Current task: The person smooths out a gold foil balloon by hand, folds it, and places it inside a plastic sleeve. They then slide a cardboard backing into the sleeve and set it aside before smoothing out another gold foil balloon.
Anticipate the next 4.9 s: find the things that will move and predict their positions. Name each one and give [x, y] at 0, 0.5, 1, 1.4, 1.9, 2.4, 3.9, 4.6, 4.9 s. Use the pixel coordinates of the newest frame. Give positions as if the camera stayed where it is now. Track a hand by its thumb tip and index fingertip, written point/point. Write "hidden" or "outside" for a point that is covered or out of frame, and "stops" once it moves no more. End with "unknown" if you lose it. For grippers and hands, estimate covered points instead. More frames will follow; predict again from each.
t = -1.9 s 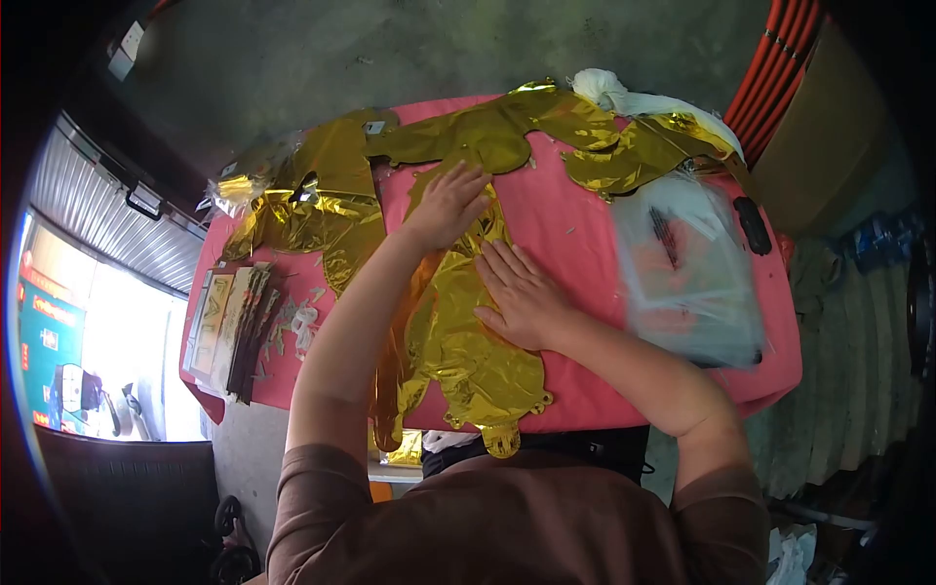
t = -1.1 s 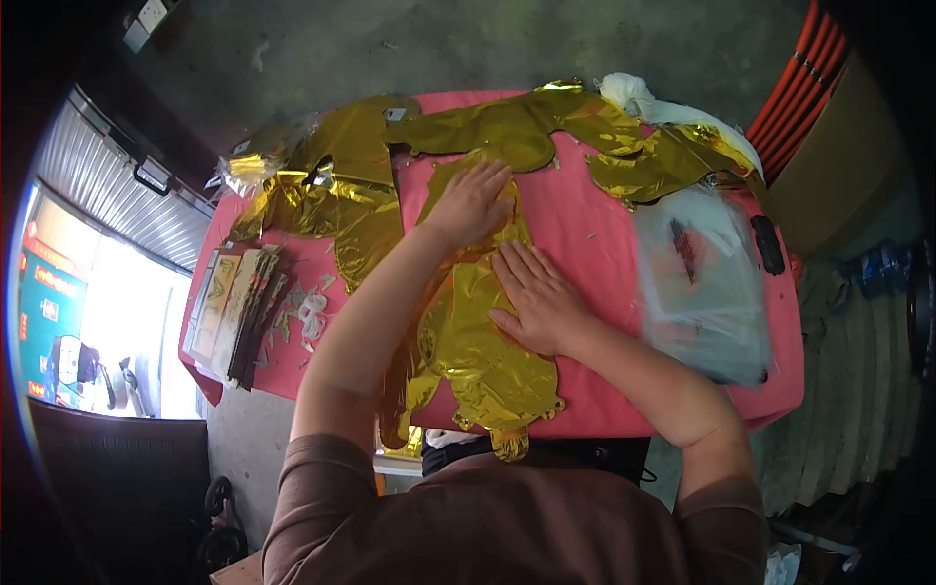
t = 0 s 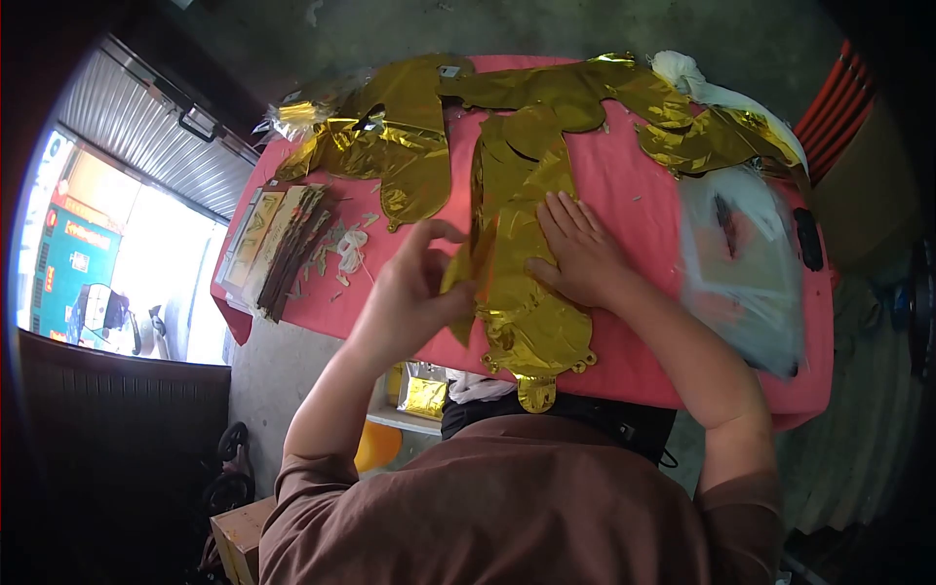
left hand: [467, 288]/[458, 244] [483, 223]/[485, 198] [525, 275]/[529, 220] [494, 274]/[528, 247] [462, 258]/[488, 247] [519, 241]/[532, 234] [529, 255]/[522, 204] [499, 293]/[517, 246] [471, 273]/[487, 252]
right hand: [533, 263]/[547, 205] [542, 263]/[546, 203] [559, 250]/[545, 203] [532, 261]/[546, 202] [532, 262]/[547, 203] [541, 259]/[544, 204] [544, 247]/[544, 197] unknown

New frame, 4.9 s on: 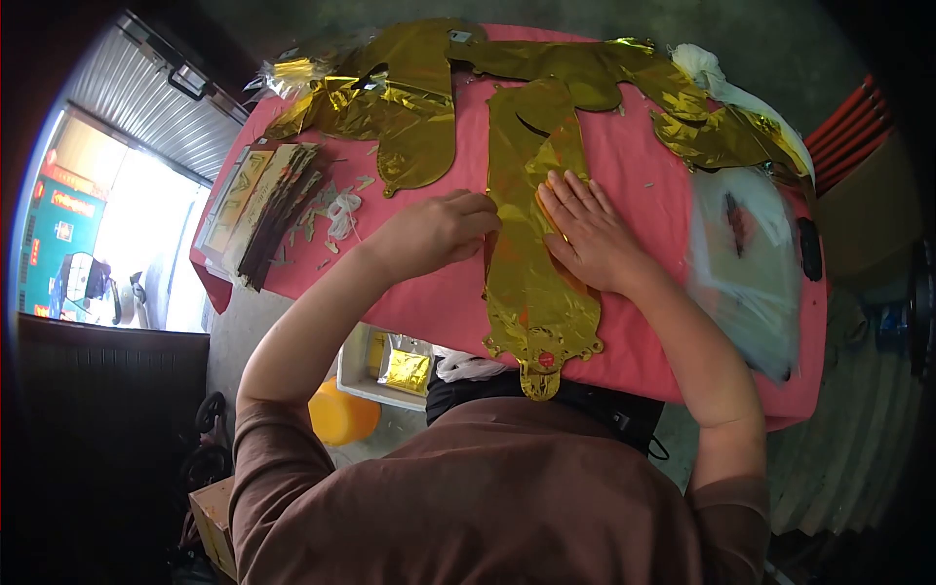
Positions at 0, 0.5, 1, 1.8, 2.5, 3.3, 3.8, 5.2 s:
gold foil balloon: [535, 238] [537, 233] [535, 238] [538, 230] [542, 160] stops
left hand: [475, 247]/[494, 226] [496, 234]/[515, 219] [492, 234]/[507, 217] [478, 228]/[491, 222] [498, 200]/[488, 200] [537, 243]/[558, 204] [500, 193]/[512, 162] [500, 159]/[491, 130]
right hand: [549, 236]/[546, 185] [551, 235]/[547, 185] [605, 214]/[581, 179] [568, 245]/[553, 225] [583, 186]/[591, 191] [575, 188]/[577, 156] [558, 218]/[570, 167] [556, 220]/[569, 168]

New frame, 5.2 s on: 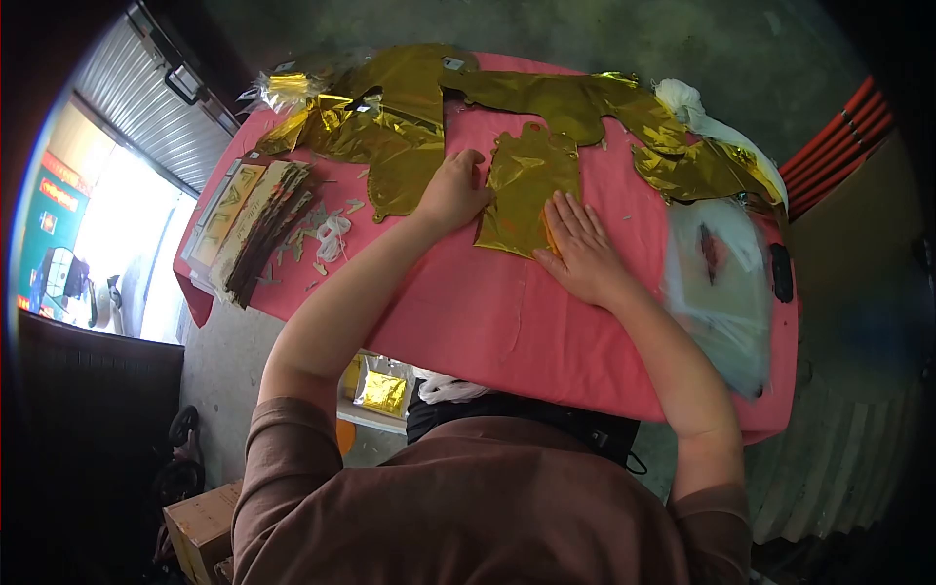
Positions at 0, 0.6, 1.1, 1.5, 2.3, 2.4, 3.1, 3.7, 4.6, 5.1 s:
gold foil balloon: [526, 193] [529, 192] [529, 195] [528, 202] [522, 239] [522, 240] [521, 253] [521, 277] [524, 276] [509, 275]
left hand: [487, 190]/[479, 161] [499, 188]/[478, 175] [507, 173]/[489, 173] [501, 183]/[489, 181] [487, 214]/[477, 218] [485, 209]/[477, 216] [480, 220]/[469, 218] [473, 254]/[487, 240] [479, 298]/[505, 272] [475, 294]/[502, 266]
right hand: [538, 251]/[552, 201] [537, 252]/[554, 203] [537, 252]/[556, 202] [557, 227]/[563, 194] [557, 226]/[559, 229] [557, 226]/[559, 230] [557, 231]/[555, 229] [564, 257]/[569, 256] [592, 227]/[586, 200] [510, 288]/[520, 231]

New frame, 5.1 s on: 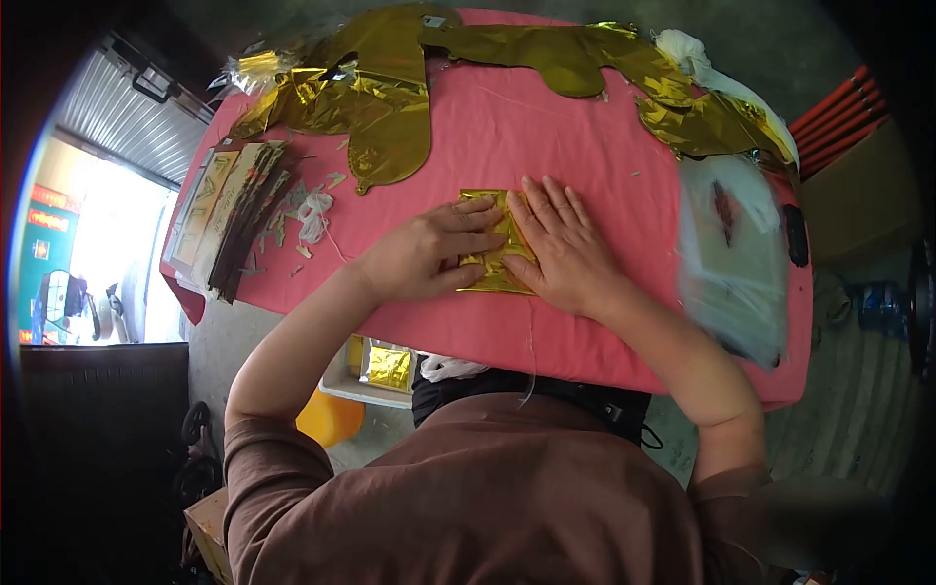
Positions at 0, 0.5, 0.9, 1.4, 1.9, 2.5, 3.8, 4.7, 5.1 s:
left hand: [472, 265]/[500, 232] [459, 210]/[475, 196] [457, 218]/[473, 207] [466, 212]/[480, 200] [468, 210]/[471, 203] [470, 213]/[482, 204] [454, 224]/[475, 208] [475, 221]/[474, 206] [469, 208]/[454, 185]

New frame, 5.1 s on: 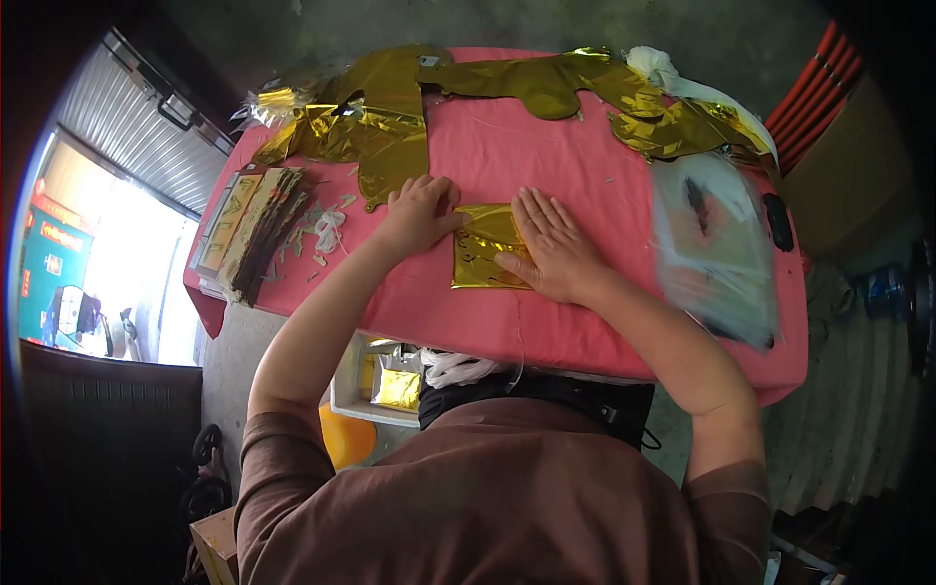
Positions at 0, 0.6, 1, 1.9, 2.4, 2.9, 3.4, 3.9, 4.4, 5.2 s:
gold foil balloon: [502, 246] [507, 244] [514, 173] [535, 205] [545, 195] [545, 191] [548, 194] [553, 191] [632, 140] [544, 187]
cardboard backing card: hidden hidden hidden hidden hidden hidden [239, 222] [242, 222] [389, 175] [494, 251]
left hand: [463, 220]/[449, 201] [458, 220]/[447, 213] [458, 185]/[443, 179] [445, 240]/[455, 203] [288, 181]/[278, 163] [281, 178]/[270, 157] [266, 175]/[261, 173] [267, 172]/[262, 178] [308, 90]/[294, 96] [451, 233]/[447, 166]
right hand: [502, 258]/[521, 195] [558, 238]/[568, 192] [562, 202]/[552, 199] [536, 226]/[534, 217] [550, 215]/[548, 209] [552, 210]/[553, 206] [551, 210]/[556, 207] [554, 210]/[556, 208] [619, 165]/[614, 153] [537, 215]/[540, 220]

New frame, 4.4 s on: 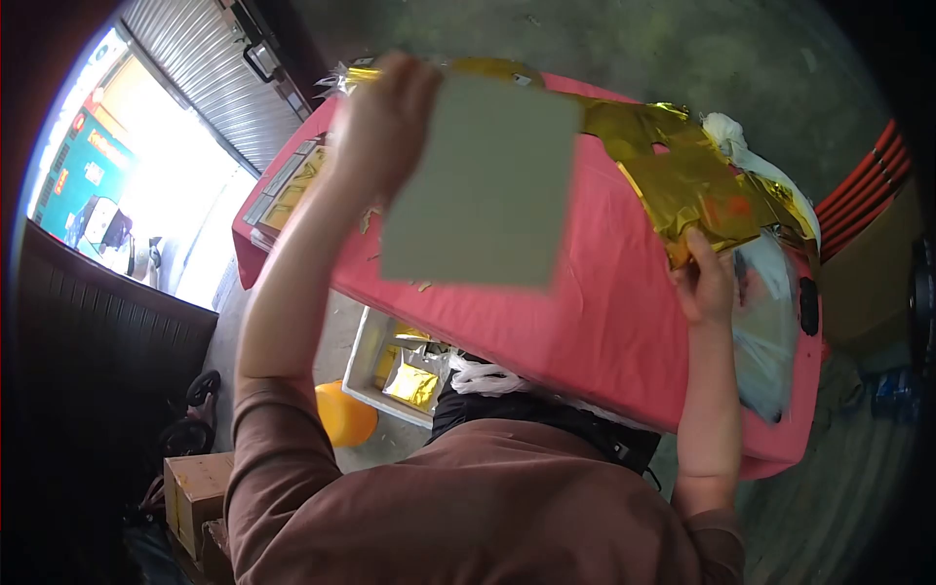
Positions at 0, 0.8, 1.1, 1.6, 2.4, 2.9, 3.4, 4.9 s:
gold foil balloon: [702, 208] [614, 231] [612, 229] [608, 230] [613, 231] [661, 215] [661, 218] [581, 285]
cardboard backing card: [480, 183] [549, 277] [548, 274] [551, 276] stops
small white ribbon coil: [371, 214] [371, 214] [371, 214] [371, 214] [405, 209] [536, 190] [592, 283] hidden
left hand: [430, 82]/[410, 82] [520, 251]/[528, 188] [520, 242]/[534, 202] [505, 239]/[511, 238] [404, 201]/[399, 199] [529, 177]/[523, 180] [585, 271]/[581, 264] [576, 323]/[601, 276]
right hand: [686, 228]/[683, 216] [603, 255]/[604, 260] [600, 259]/[598, 262] [596, 261]/[594, 265] [600, 260]/[600, 263] [650, 237]/[647, 248] [652, 239]/[647, 245] [624, 311]/[636, 283]

